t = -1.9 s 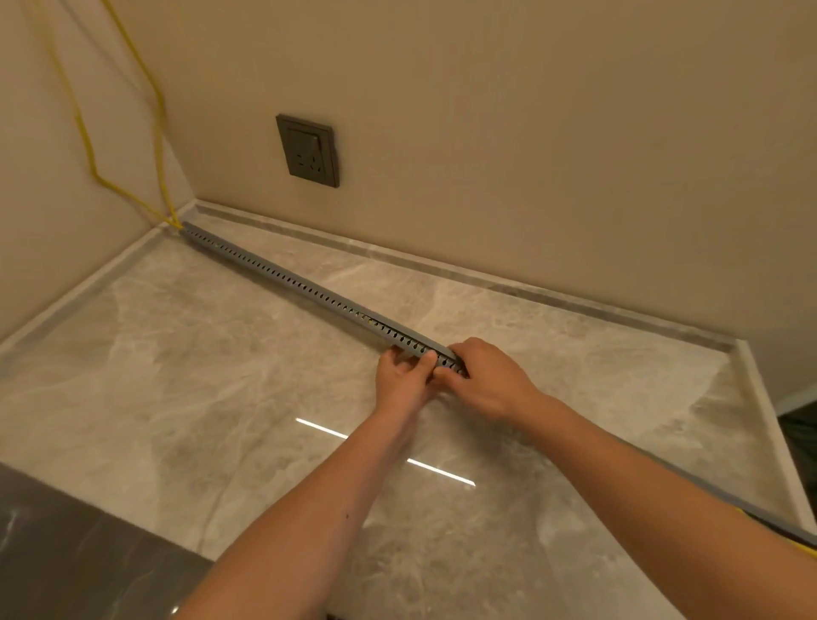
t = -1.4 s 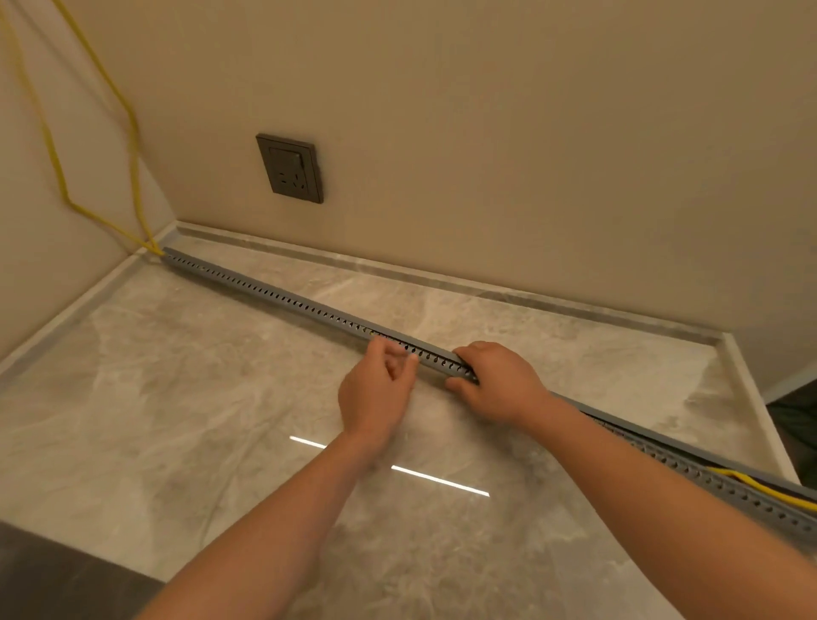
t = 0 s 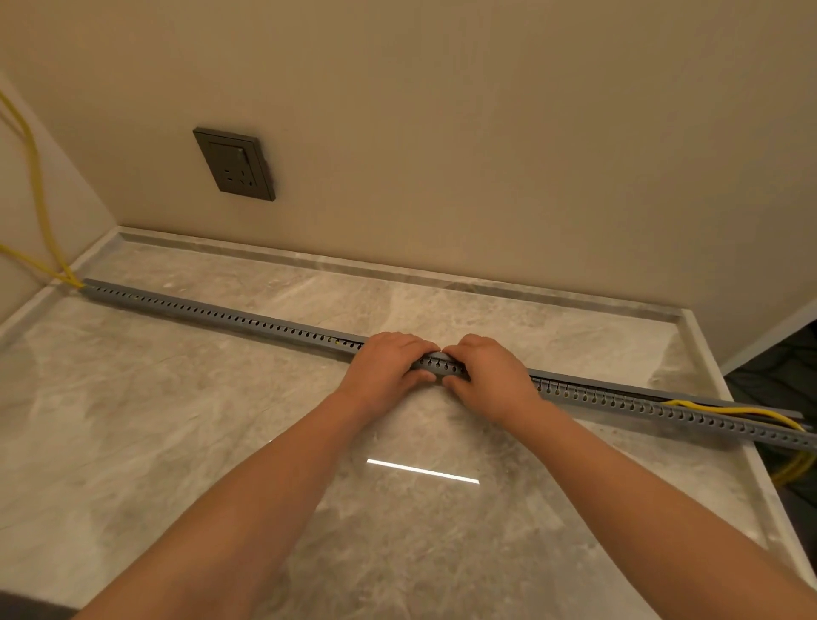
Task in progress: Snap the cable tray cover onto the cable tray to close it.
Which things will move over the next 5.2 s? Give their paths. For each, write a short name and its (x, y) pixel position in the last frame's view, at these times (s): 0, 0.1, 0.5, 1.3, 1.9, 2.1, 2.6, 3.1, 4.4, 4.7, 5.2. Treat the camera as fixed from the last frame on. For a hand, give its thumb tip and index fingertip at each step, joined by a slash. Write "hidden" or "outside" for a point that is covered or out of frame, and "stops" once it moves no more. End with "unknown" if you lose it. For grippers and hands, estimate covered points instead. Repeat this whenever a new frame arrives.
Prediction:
gray slotted cable tray: (438, 367) (438, 367) (435, 370) (427, 361) (439, 373) (445, 371) (457, 376) (448, 375) (475, 385) (473, 384) (478, 378)
gray cable tray cover: (438, 355) (438, 355) (435, 360) (427, 350) (439, 363) (445, 362) (457, 364) (448, 364) (477, 374) stops
yellow cables: (728, 410) (728, 410) (728, 410) (728, 410) (728, 410) (728, 410) (728, 410) (728, 410) (778, 471) (757, 460) (183, 317)
left hand: (437, 373)/(436, 346) (438, 373)/(437, 346) (435, 376)/(432, 351) (480, 376)/(484, 393) (483, 376)/(495, 381) (478, 372)/(486, 374) (495, 380)/(496, 376) (496, 377)/(497, 379) (561, 392)/(561, 392) (561, 392)/(558, 386) (564, 399)/(562, 388)
right hand: (445, 377)/(444, 366) (445, 375)/(446, 364) (443, 375)/(447, 370) (504, 389)/(507, 381) (515, 402)/(513, 384) (507, 393)/(510, 388) (522, 407)/(511, 392) (529, 396)/(531, 393) (658, 417)/(635, 417) (659, 419)/(628, 405) (610, 420)/(600, 411)

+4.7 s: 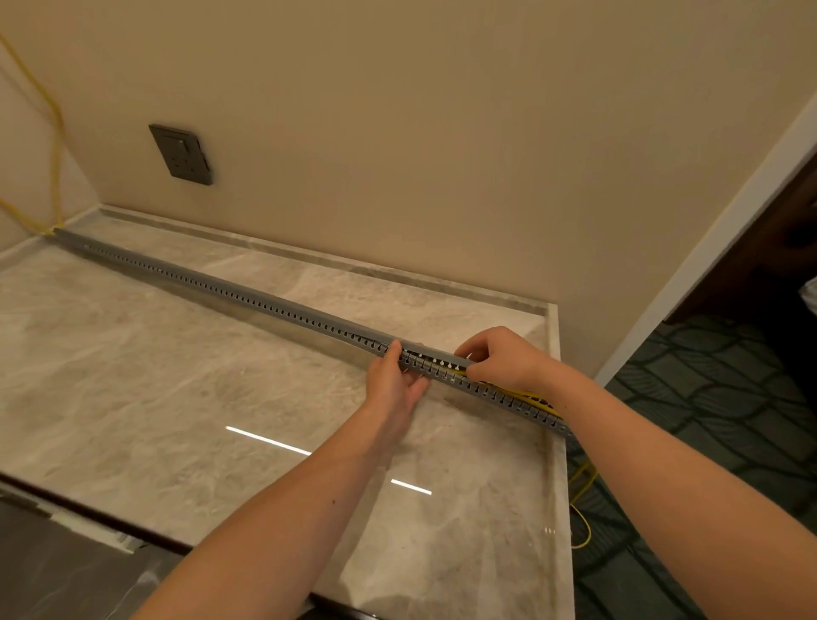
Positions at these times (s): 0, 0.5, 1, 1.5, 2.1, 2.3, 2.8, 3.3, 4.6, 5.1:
yellow cables: (523, 399) (580, 519) stops
left hand: (401, 346)/(409, 347) (403, 354)/(411, 349) (400, 352)/(407, 350) (406, 344)/(410, 347) (468, 353)/(470, 367) (465, 356)/(457, 368) (486, 361)/(455, 366) (503, 371)/(469, 374) (494, 375)/(475, 380) (477, 384)/(477, 376)
right hand: (468, 370)/(452, 361) (429, 369)/(430, 365) (427, 364)/(426, 365) (428, 369)/(429, 363) (471, 391)/(472, 374) (481, 388)/(492, 343) (531, 392)/(538, 364) (565, 400)/(612, 380) (556, 386)/(559, 362) (494, 388)/(487, 363)

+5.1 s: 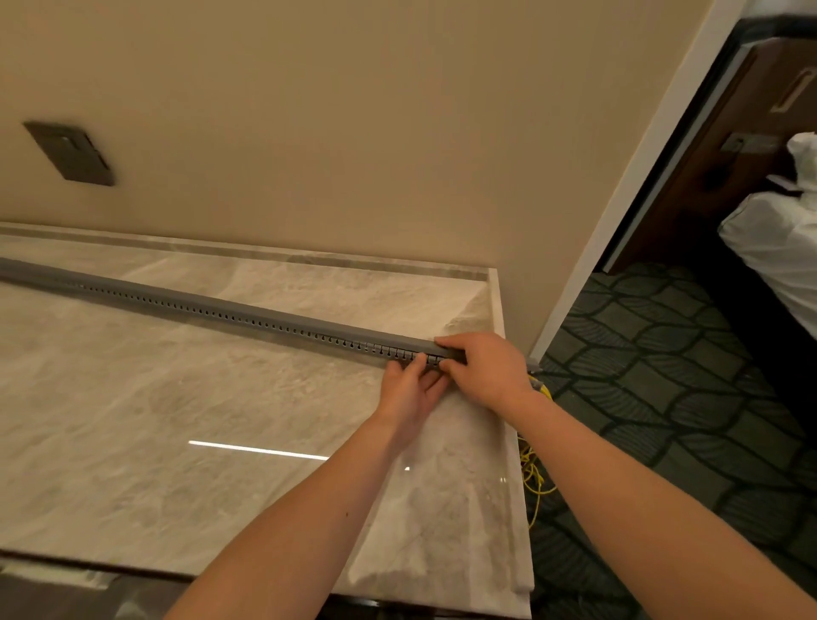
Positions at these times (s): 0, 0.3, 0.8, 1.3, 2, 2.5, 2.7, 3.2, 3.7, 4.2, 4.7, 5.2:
gray slotted cable tray: (255, 323) (259, 322) (258, 317) (262, 314) (274, 309) (265, 308) (258, 307) (251, 304) (256, 309) (263, 305) (262, 305) (278, 309)
gray cable tray cover: (258, 313) (261, 312) (260, 308) (264, 306) (277, 301) (268, 301) (261, 300) (255, 297) (260, 302) (267, 298) (266, 297) (281, 301)
left hand: (426, 356)/(425, 348) (421, 354)/(424, 350) (414, 351)/(414, 350) (414, 346)/(420, 346) (383, 318)/(392, 305) (386, 328)/(400, 335) (385, 328)/(402, 332) (388, 345)/(398, 328) (385, 352)/(391, 332) (386, 340)/(392, 330) (437, 361)/(435, 337) (463, 364)/(464, 339)
right hand: (441, 357)/(433, 334) (440, 354)/(433, 335) (438, 355)/(427, 344) (428, 359)/(437, 356) (426, 357)/(432, 350) (426, 356)/(433, 346) (405, 353)/(416, 341) (390, 350)/(397, 340) (388, 351)/(396, 342) (391, 344)/(400, 340) (457, 366)/(468, 334) (468, 373)/(468, 356)

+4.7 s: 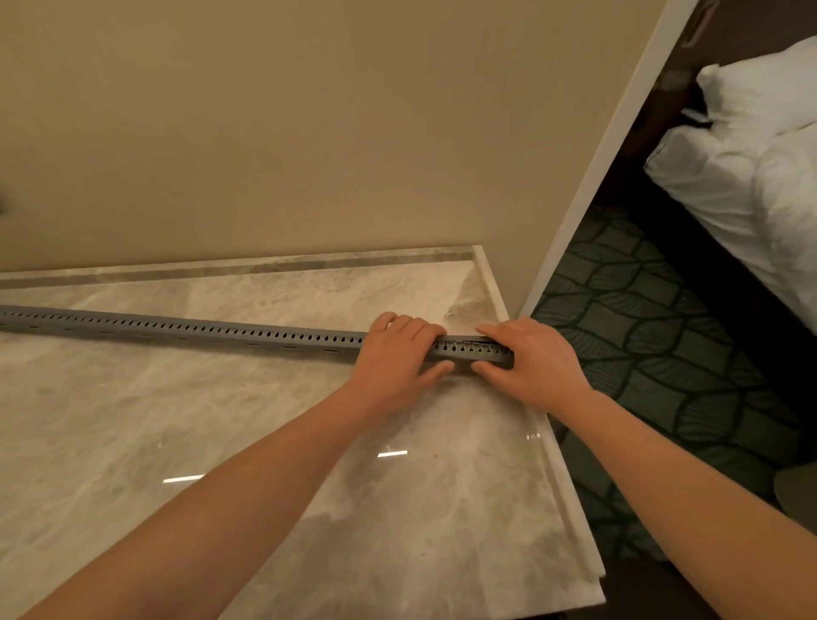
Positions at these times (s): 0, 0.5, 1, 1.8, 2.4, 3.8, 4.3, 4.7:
gray slotted cable tray: (243, 336) (264, 338) (261, 340) (240, 350) (244, 353) (256, 346) (271, 336) (270, 339)
gray cable tray cover: (245, 326) (266, 329) (263, 330) (241, 338) (244, 342) (257, 335) (272, 326) (271, 329)
left hand: (453, 360)/(441, 333) (478, 357)/(471, 329) (480, 364)/(473, 338) (462, 355)/(403, 358) (455, 362)/(449, 358) (457, 349)/(431, 349) (497, 345)/(472, 340) (495, 348)/(464, 345)
right hand: (473, 361)/(476, 324) (485, 365)/(481, 347) (482, 362)/(460, 335) (464, 357)/(459, 339) (472, 354)/(460, 366) (509, 377)/(494, 357) (521, 361)/(509, 333) (518, 361)/(505, 338)

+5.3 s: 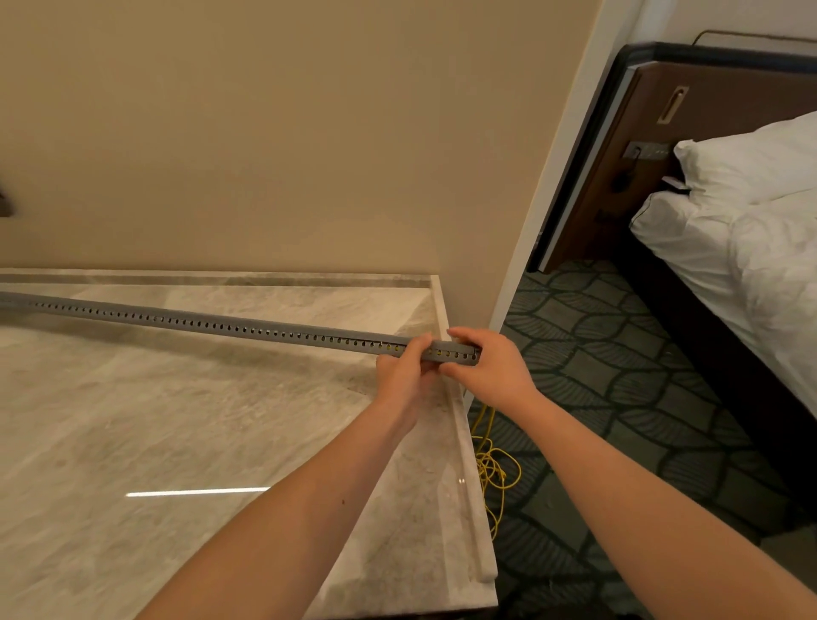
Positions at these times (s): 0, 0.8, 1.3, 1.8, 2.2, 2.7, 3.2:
gray slotted cable tray: (217, 329) (189, 338) (191, 336) (160, 289) (171, 263) (177, 270) (177, 270)
gray cable tray cover: (220, 320) (190, 326) (192, 325) (162, 279) (172, 253) (178, 260) (177, 260)
yellow cables: (490, 460) (490, 460) outside outside outside outside outside
left hand: (429, 339)/(422, 347) (298, 337)/(301, 345) (139, 339)/(144, 298) (88, 279)/(99, 264) (108, 253)/(120, 238) (121, 279)/(109, 264) (120, 262)/(107, 261)
right hand: (440, 365)/(445, 327) (322, 347)/(322, 340) (239, 343)/(256, 334) (254, 298)/(267, 287) (262, 266)/(272, 252) (286, 284)/(277, 272) (258, 270)/(269, 256)

